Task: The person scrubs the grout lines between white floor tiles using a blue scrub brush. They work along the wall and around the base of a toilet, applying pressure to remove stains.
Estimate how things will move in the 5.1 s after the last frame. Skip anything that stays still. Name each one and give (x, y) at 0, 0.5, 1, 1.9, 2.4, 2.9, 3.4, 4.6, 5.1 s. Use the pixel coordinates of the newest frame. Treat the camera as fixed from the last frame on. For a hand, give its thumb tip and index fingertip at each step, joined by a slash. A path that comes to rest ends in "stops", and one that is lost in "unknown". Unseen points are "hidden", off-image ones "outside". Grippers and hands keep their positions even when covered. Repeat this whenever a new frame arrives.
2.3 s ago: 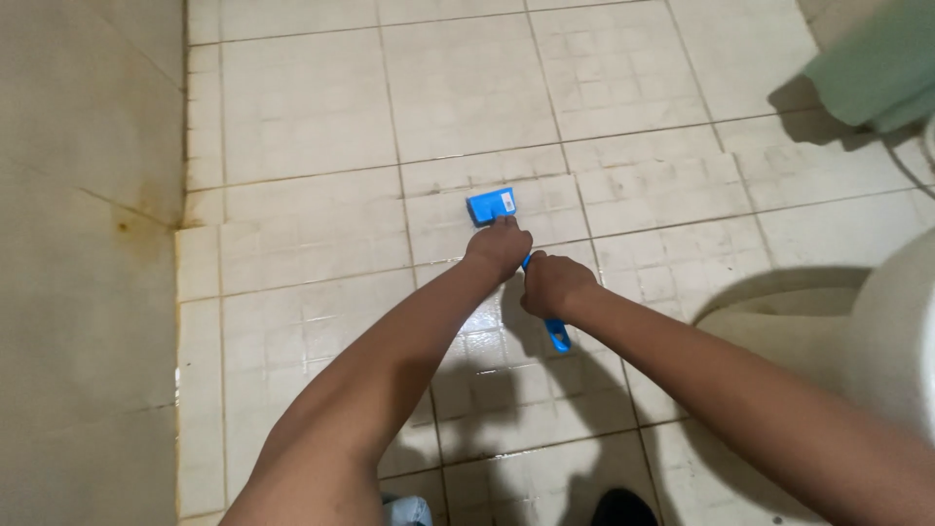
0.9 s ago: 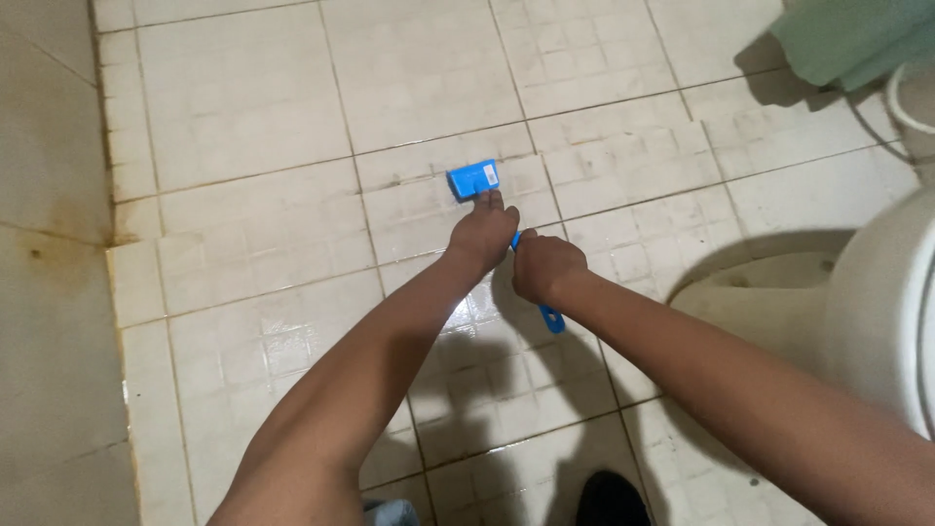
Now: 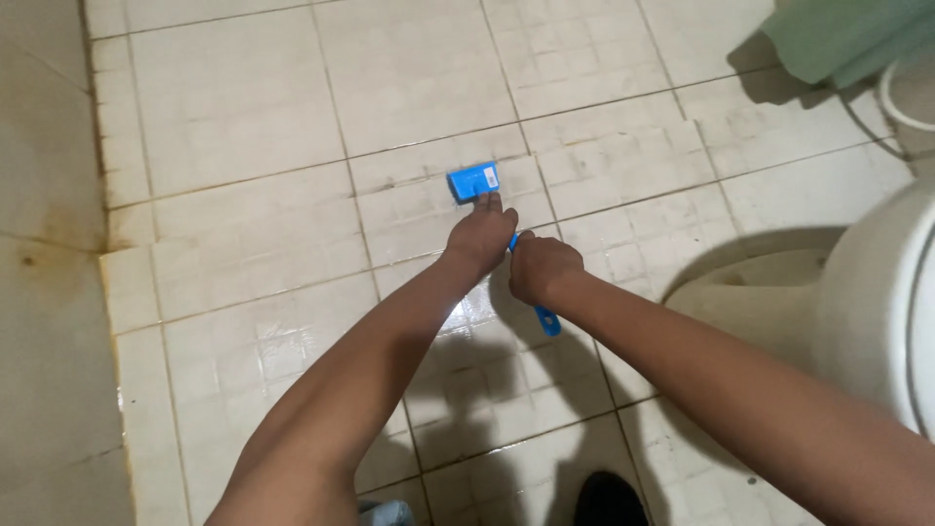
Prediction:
blue scrub brush: (511, 243) (491, 243) (519, 253) (538, 252) (547, 232) (558, 251) (552, 229) (522, 315) (476, 317)
left hand: (493, 235)/(503, 220) (479, 235)/(485, 222) (504, 247)/(513, 231) (521, 255)/(534, 233) (537, 230)/(544, 215) (544, 246)/(554, 229) (539, 228)/(549, 210) (508, 311)/(516, 296) (470, 316)/(476, 303)
right hand: (525, 275)/(533, 255) (502, 276)/(512, 254) (532, 292)/(542, 269) (551, 303)/(560, 273) (550, 270)/(566, 249) (570, 290)/(578, 273) (558, 264)/(573, 248) (536, 363)/(550, 372) (498, 362)/(506, 362)

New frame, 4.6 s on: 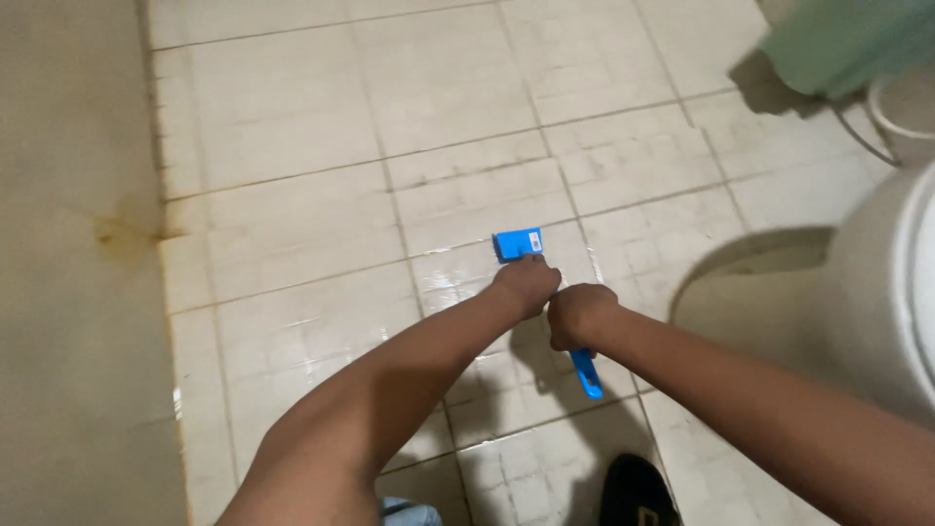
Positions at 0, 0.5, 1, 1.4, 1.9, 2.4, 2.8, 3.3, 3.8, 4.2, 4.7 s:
blue scrub brush: (552, 300) (510, 300) (530, 300) (459, 303) (487, 306) (432, 316) (455, 311) (408, 325) (419, 319) (413, 323) (406, 327)
left hand: (536, 298)/(544, 285) (502, 302)/(507, 290) (512, 295)/(514, 294) (439, 306)/(443, 298) (469, 304)/(471, 301) (413, 322)/(416, 314) (437, 313)/(439, 307) (385, 339)/(390, 323) (399, 328)/(402, 319) (392, 335)/(396, 324) (388, 340)/(388, 329)
right hand: (569, 341)/(582, 349) (533, 339)/(540, 340) (568, 333)/(561, 312) (496, 327)/(487, 309) (531, 324)/(517, 305) (474, 331)/(460, 311) (498, 324)/(483, 310) (452, 340)/(435, 319) (463, 331)/(448, 322) (457, 334)/(438, 318) (453, 335)/(434, 325)

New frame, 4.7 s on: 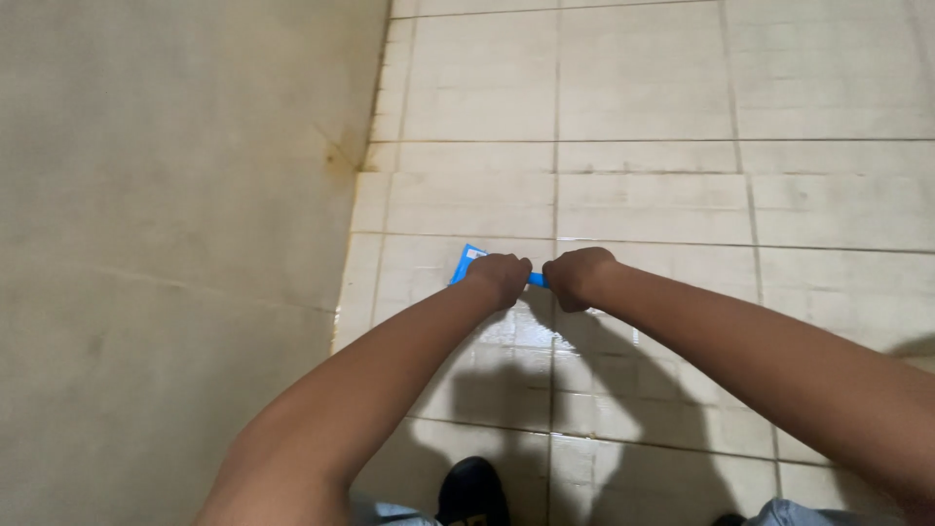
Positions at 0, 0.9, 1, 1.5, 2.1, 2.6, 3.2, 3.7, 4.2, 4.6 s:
blue scrub brush: (535, 279) (617, 278) (608, 266) (510, 273) (459, 293) (448, 306) (420, 312) (473, 288) (423, 314) (449, 298)
left hand: (514, 287)/(516, 279) (600, 272)/(603, 274) (575, 274)/(582, 271) (489, 272)/(492, 272) (461, 283)/(449, 284) (446, 297)/(438, 295) (418, 308)/(409, 302) (468, 282)/(454, 276) (420, 315)/(403, 304) (442, 296)/(428, 292)
right hand: (579, 297)/(561, 285) (654, 298)/(647, 278) (636, 288)/(632, 272) (543, 293)/(538, 279) (476, 312)/(481, 296) (467, 329)/(472, 314) (438, 330)/(443, 316) (492, 306)/(502, 296) (445, 328)/(450, 317) (476, 311)/(478, 301)

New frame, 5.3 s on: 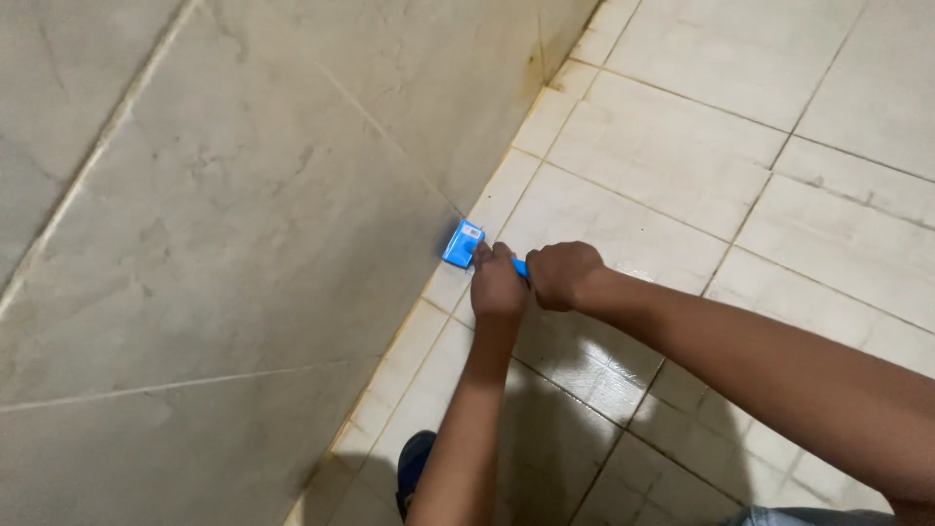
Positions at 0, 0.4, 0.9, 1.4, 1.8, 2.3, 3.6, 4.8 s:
blue scrub brush: (520, 267) (571, 257) (509, 275) (588, 258) (552, 264) (611, 262) (666, 266) (619, 263)
left hand: (516, 263)/(505, 254) (562, 252)/(550, 242) (503, 277)/(489, 262) (580, 260)/(570, 248) (548, 271)/(534, 256) (610, 266)/(597, 252) (652, 269)/(638, 247) (613, 257)/(600, 242)
right hand: (551, 290)/(549, 282) (600, 282)/(603, 271) (536, 292)/(536, 288) (629, 284)/(626, 281) (579, 287)/(584, 284) (636, 290)/(642, 287) (709, 301)/(707, 300) (648, 294)/(652, 292)

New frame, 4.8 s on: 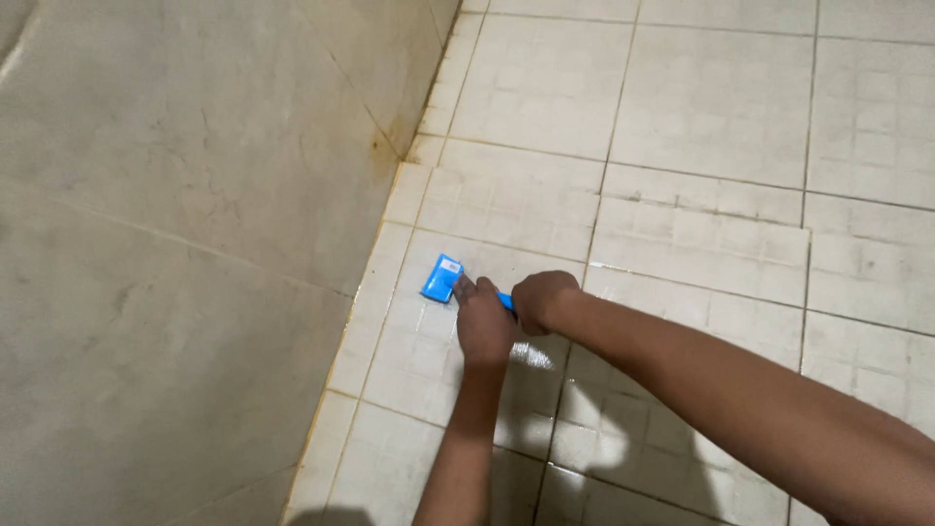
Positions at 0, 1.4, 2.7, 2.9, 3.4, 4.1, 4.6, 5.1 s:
blue scrub brush: (505, 301) (528, 299) (578, 315) (539, 305) (596, 327) (571, 297) (670, 346) (659, 328)
left hand: (500, 296)/(486, 286) (523, 300)/(510, 285) (570, 306)/(556, 293) (541, 313)/(528, 297) (587, 327)/(581, 311) (562, 290)/(568, 277) (652, 339)/(654, 326) (656, 336)/(664, 312)
right hand: (535, 323)/(540, 320) (557, 323)/(559, 321) (599, 340)/(604, 348) (570, 329)/(574, 334) (621, 358)/(628, 354) (584, 328)/(595, 327) (672, 378)/(682, 396) (664, 365)/(675, 383)

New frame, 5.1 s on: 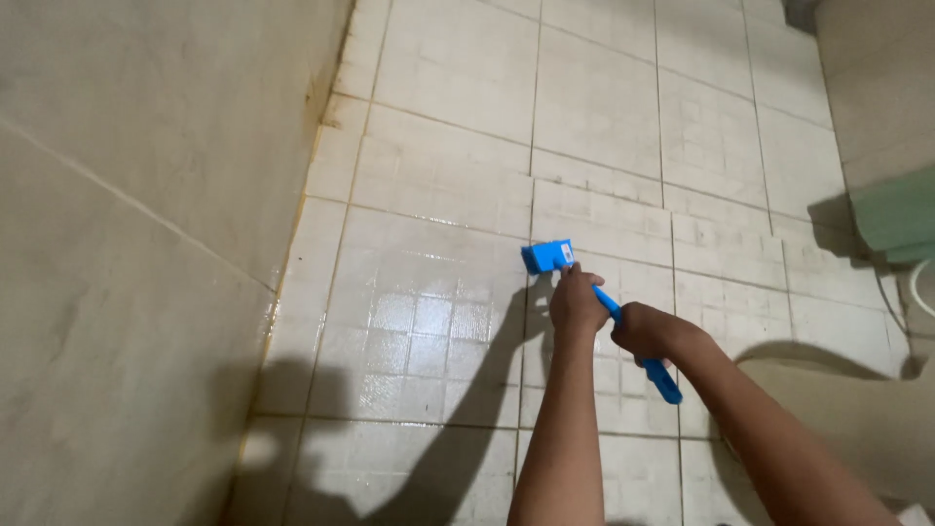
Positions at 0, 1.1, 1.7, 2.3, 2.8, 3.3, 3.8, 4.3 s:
blue scrub brush: (605, 302) (578, 385) (595, 379) (596, 371) (609, 379) (609, 375) (638, 382) (601, 364)
left hand: (597, 310)/(601, 289) (581, 374)/(594, 350) (586, 368)/(593, 340) (581, 355)/(594, 331) (605, 363)/(609, 340) (601, 358)/(608, 334) (631, 366)/(639, 343) (592, 349)/(604, 324)
right hand: (622, 332)/(629, 346) (573, 399)/(566, 401) (601, 410)/(593, 411) (604, 407)/(605, 414) (614, 406)/(610, 417) (616, 407)/(610, 411) (642, 409)/(635, 415) (605, 392)/(599, 400)

